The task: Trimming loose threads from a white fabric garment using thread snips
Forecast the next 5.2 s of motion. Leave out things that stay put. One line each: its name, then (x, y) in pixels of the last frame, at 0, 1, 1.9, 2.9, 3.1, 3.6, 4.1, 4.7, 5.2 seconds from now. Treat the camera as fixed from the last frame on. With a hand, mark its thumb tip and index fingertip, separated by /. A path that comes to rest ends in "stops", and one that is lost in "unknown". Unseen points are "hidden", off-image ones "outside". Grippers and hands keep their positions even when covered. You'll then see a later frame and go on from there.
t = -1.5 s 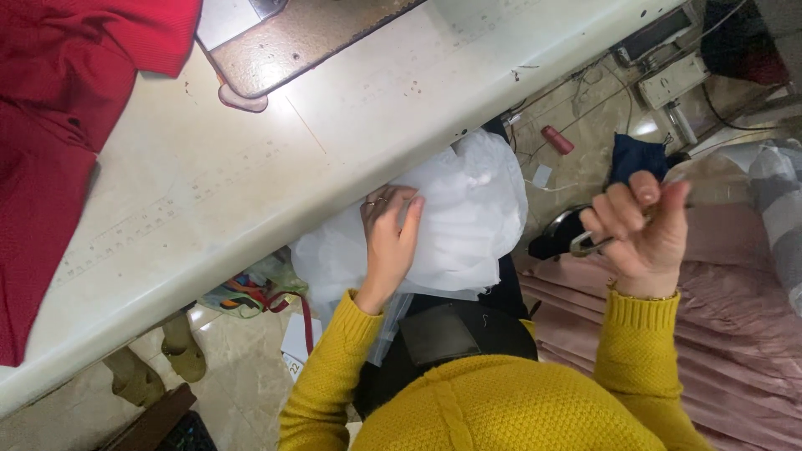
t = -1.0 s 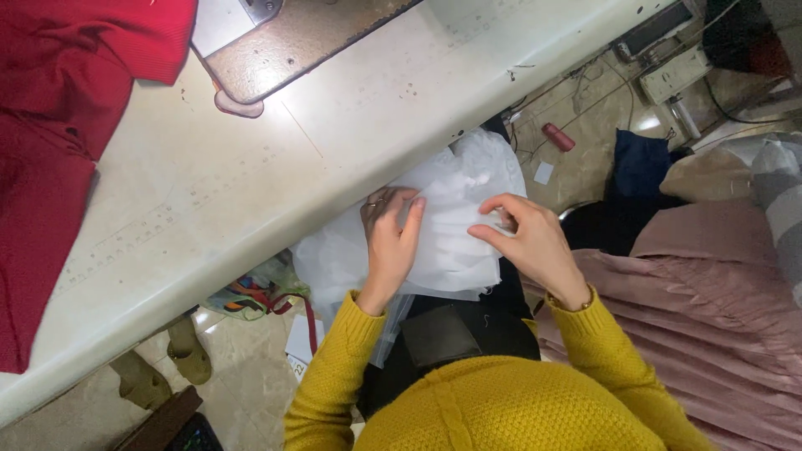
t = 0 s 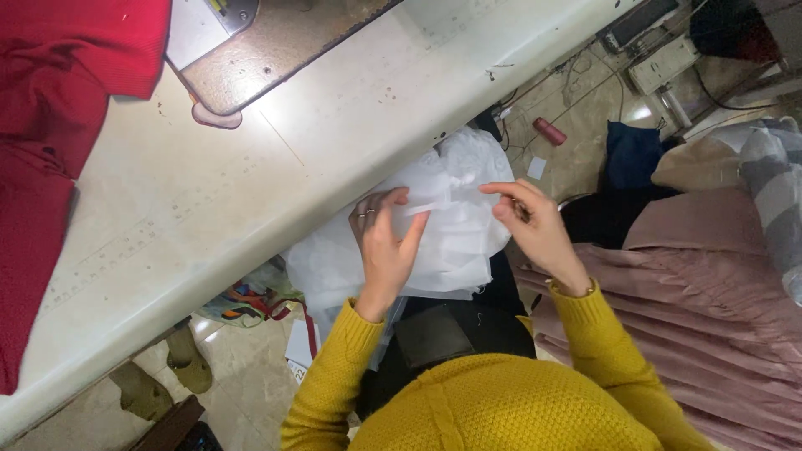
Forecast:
white fabric garment: (432, 225) (417, 233) (407, 224) (402, 227) stops
metal thread snips: (520, 210) (506, 216) (473, 227) (461, 258) (446, 260) stops
left hand: (427, 213)/(407, 194) (354, 202)/(365, 200) (425, 233)/(415, 226) (410, 219)/(412, 219) stops
right hand: (492, 205)/(484, 188) (474, 221)/(470, 215) (440, 224)/(441, 223) (458, 231)/(436, 233) (449, 229)/(420, 245) (440, 231)/(420, 247) stops

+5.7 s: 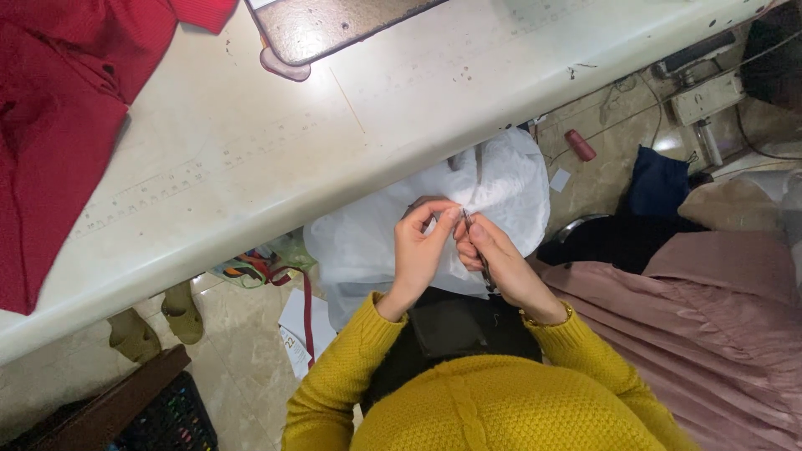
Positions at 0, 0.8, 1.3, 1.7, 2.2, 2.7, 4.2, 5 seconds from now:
metal thread snips: (479, 251) (483, 252) (503, 221) (503, 222) (503, 226) (506, 226) (478, 249) (479, 249)
left hand: (456, 209)/(460, 205) (455, 211)/(459, 208) (452, 206)/(454, 206) (471, 216)/(477, 199) (426, 189)/(437, 192) (382, 214)/(379, 211) (454, 206)/(460, 202) (456, 207)/(460, 205)
right hand: (474, 222)/(457, 236) (477, 219)/(462, 237) (478, 211)/(484, 211) (480, 214)/(483, 213) (478, 221)/(480, 219) (481, 218)/(483, 215) (478, 218)/(453, 233) (476, 216)/(456, 234)

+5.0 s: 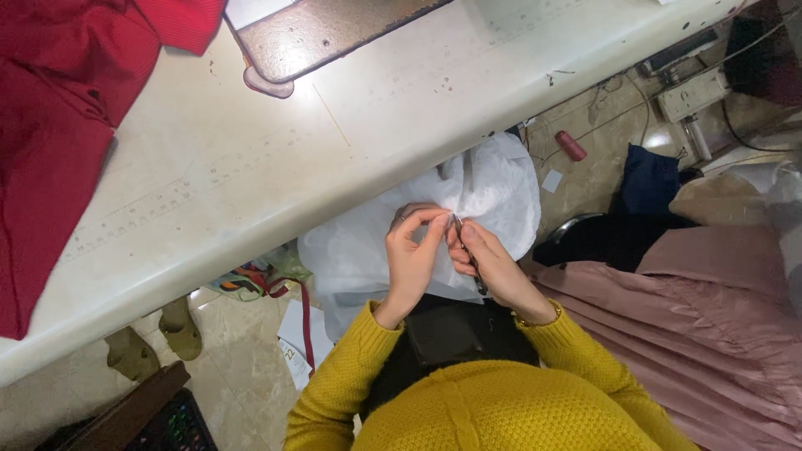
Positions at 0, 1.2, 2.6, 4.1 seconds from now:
metal thread snips: (470, 256) (463, 243) (495, 227) (465, 257)
right hand: (466, 223)/(446, 241) (462, 224)/(453, 240) (474, 224)/(489, 208) (461, 225)/(443, 238)

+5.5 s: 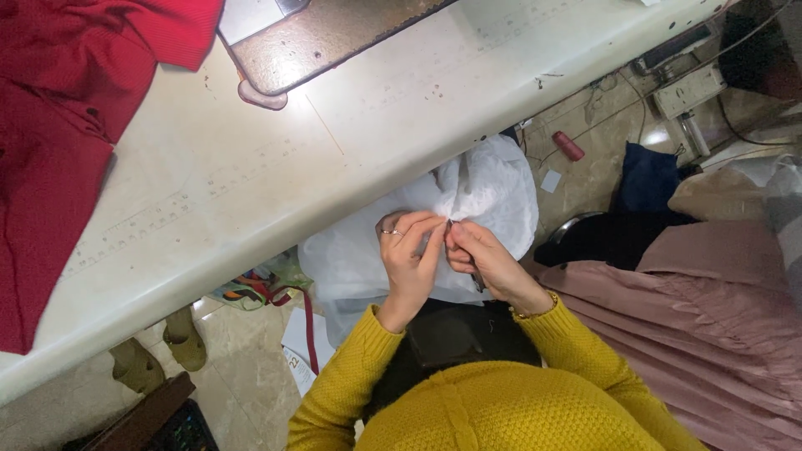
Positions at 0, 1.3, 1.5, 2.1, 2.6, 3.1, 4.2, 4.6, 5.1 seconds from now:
white fabric garment: (434, 220) (445, 219) (444, 219) (446, 219) (442, 216) (435, 216) (435, 216) (435, 215) (448, 208)
metal thread snips: (467, 259) (483, 241) (480, 244) (496, 237) (468, 261) stops
right hand: (455, 224)/(449, 247) (457, 234)/(459, 234) (457, 236)/(457, 236) (467, 231)/(481, 212) (466, 236)/(444, 240) (463, 226)/(441, 242) (460, 225)/(440, 241) (459, 223)/(443, 245) (454, 218)/(449, 244)

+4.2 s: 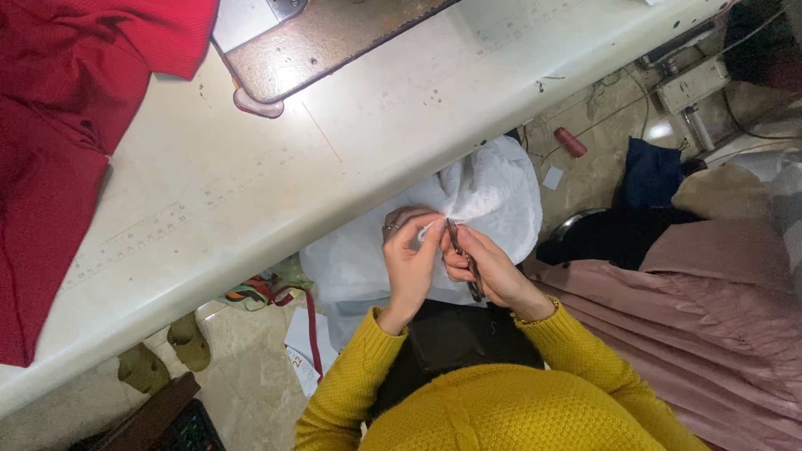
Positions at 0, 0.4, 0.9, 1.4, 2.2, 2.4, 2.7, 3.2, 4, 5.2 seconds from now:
white fabric garment: (435, 220) (435, 220) (448, 213) (447, 213) (445, 215) (446, 215) (446, 217) (445, 217) (455, 221) (455, 221)
metal thread snips: (466, 259) (467, 259) (468, 259) (468, 260) (475, 245) (481, 232) (481, 242) (485, 244) (513, 244) (502, 244)
right hand: (461, 229)/(441, 244) (459, 227)/(444, 249) (455, 221)/(450, 248) (455, 219)/(453, 248) (451, 250)/(453, 229) (457, 226)/(462, 223) (457, 235)/(462, 236) (461, 236)/(464, 235) (499, 224)/(490, 238) (485, 226)/(481, 247)

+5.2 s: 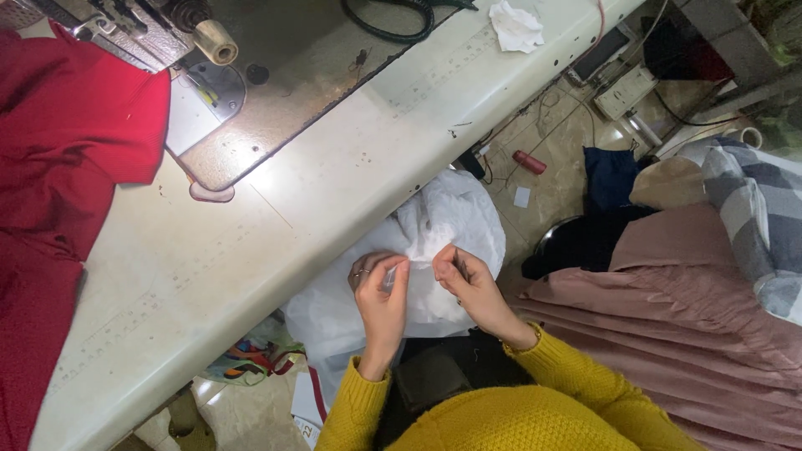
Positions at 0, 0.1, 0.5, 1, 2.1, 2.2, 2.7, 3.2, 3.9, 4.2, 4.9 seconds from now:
white fabric garment: (411, 259) (411, 260) (408, 258) (406, 257) (394, 261) (394, 261) (407, 255) (410, 255) (409, 262) (400, 268) (394, 265)
metal thread snips: (457, 272) (454, 276) (445, 287) (439, 293) (432, 292) (432, 292) (435, 295) (440, 275) (448, 264) (443, 288) (429, 291)
right hand: (438, 258)/(439, 279) (439, 261)/(438, 281) (428, 274)/(419, 276) (440, 269)/(417, 289) (423, 264)/(412, 289) (420, 262)/(412, 288) (422, 268)/(413, 281) (420, 274)/(421, 271) (427, 263)/(433, 256) (441, 272)/(425, 276) (422, 267)/(407, 287)

